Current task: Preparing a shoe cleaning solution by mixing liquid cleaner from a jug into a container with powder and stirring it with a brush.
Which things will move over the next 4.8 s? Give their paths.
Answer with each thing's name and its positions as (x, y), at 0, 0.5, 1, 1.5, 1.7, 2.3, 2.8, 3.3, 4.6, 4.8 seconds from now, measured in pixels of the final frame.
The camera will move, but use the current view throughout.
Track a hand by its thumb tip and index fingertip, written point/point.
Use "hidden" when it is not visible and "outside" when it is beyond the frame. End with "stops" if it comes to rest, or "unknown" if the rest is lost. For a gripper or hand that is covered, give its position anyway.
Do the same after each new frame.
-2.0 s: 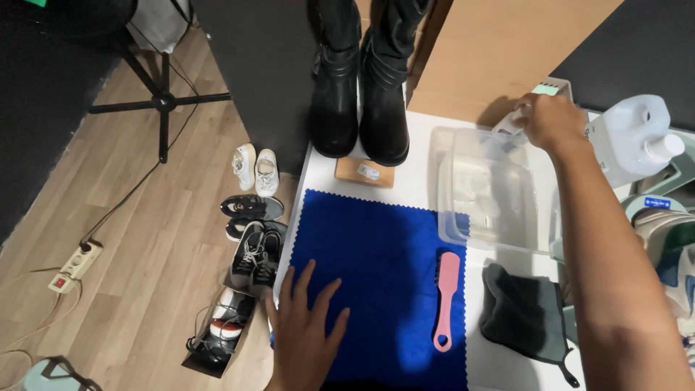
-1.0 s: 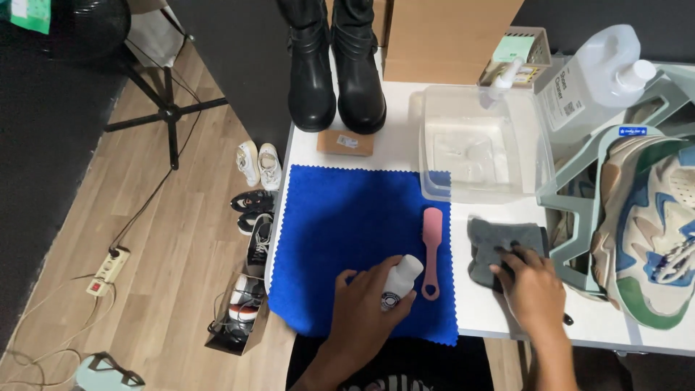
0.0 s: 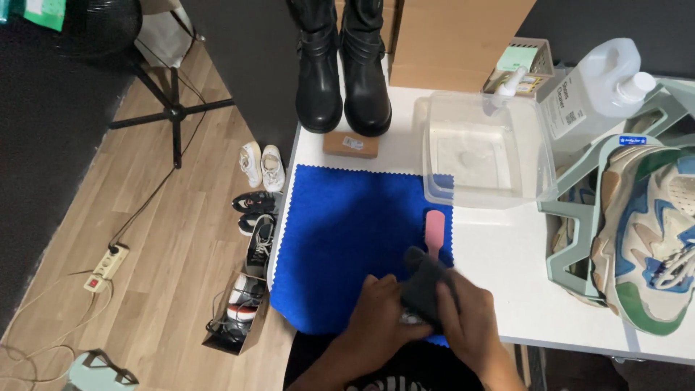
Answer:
small white flip-cap bottle: (413, 313) (414, 274) (415, 284) (417, 288) (412, 302) (420, 305) (396, 244) (472, 134) (435, 78) (434, 80)
dark gray microfiber cloth: (428, 287) (490, 261) (547, 276) (513, 267) (513, 267) (513, 267) (511, 264) (516, 269) stops
left hand: (434, 330)/(417, 311) (438, 293)/(420, 249) (441, 302)/(435, 282) (435, 299)/(430, 271) (425, 310)/(424, 282) (434, 320)/(433, 289) (410, 273)/(396, 232) (441, 116)/(457, 125) (443, 95)/(442, 105) (444, 94)/(441, 102)
right hand: (441, 285)/(436, 294) (494, 267)/(485, 277) (520, 332)/(567, 295) (453, 300)/(455, 269) (423, 295)/(418, 274) (445, 258)/(427, 275) (484, 251)/(477, 246) (504, 272)/(500, 262) (516, 273)/(498, 267) (516, 273)/(499, 267)

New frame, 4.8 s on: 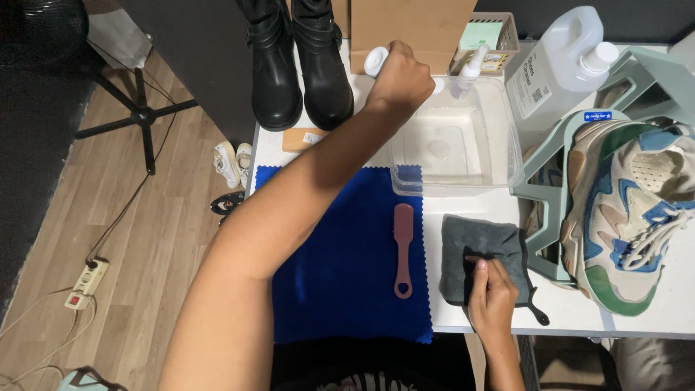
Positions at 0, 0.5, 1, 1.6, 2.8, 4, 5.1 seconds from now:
small white flip-cap bottle: (388, 66) (431, 71) (451, 77) (463, 115) (398, 97) (353, 279) (370, 78)
left hand: (399, 81)/(398, 89) (450, 82)/(450, 84) (465, 92)/(463, 100) (443, 99)/(453, 109) (395, 111)/(407, 108) (365, 286)/(346, 236) (378, 104)/(371, 55)
right hand: (483, 264)/(467, 258) (482, 264)/(467, 258) (483, 264)/(467, 258) (482, 263)/(466, 260) (481, 264)/(465, 259) (458, 254)/(466, 243) (452, 264)/(468, 232)

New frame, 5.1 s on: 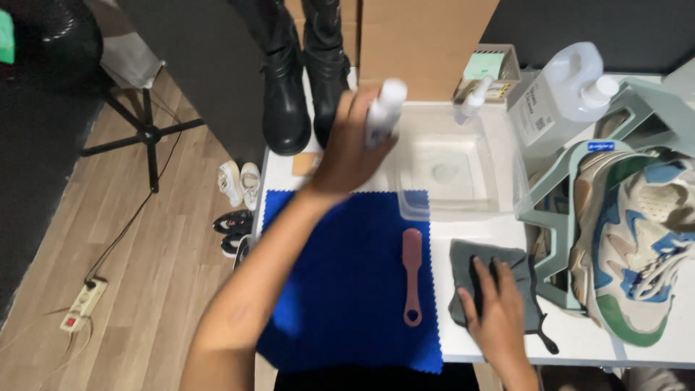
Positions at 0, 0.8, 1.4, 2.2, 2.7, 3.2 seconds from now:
small white flip-cap bottle: (383, 113) (462, 92) (449, 98) stops
dark gray microfiber cloth: (494, 285) (494, 285) (517, 328) (475, 265) (483, 313) (475, 263)
left hand: (390, 138)/(385, 92) (482, 89)/(460, 57) (475, 347)/(471, 331) outside (408, 361)/(420, 374) (404, 378)/(420, 377)
right hand: (462, 293)/(478, 260) (481, 287)/(475, 268) (526, 353)/(564, 315) (445, 281)/(445, 249) (451, 336)/(453, 295) (396, 312)/(421, 300)

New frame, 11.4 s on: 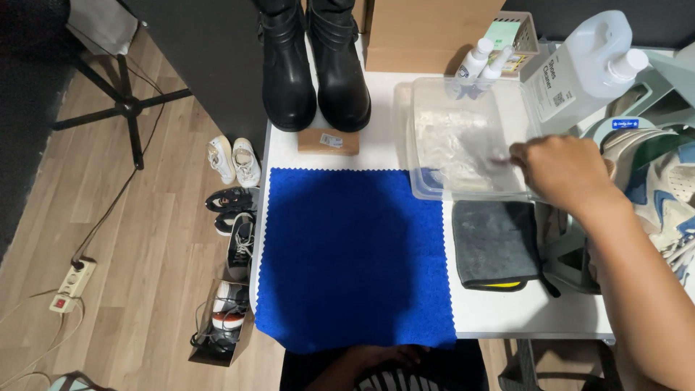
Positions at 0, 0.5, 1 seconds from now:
pink shoe brush: (500, 161) (457, 138) (529, 124)
right hand: (526, 161)/(523, 164) (471, 125)/(469, 139) (550, 109)/(554, 115)

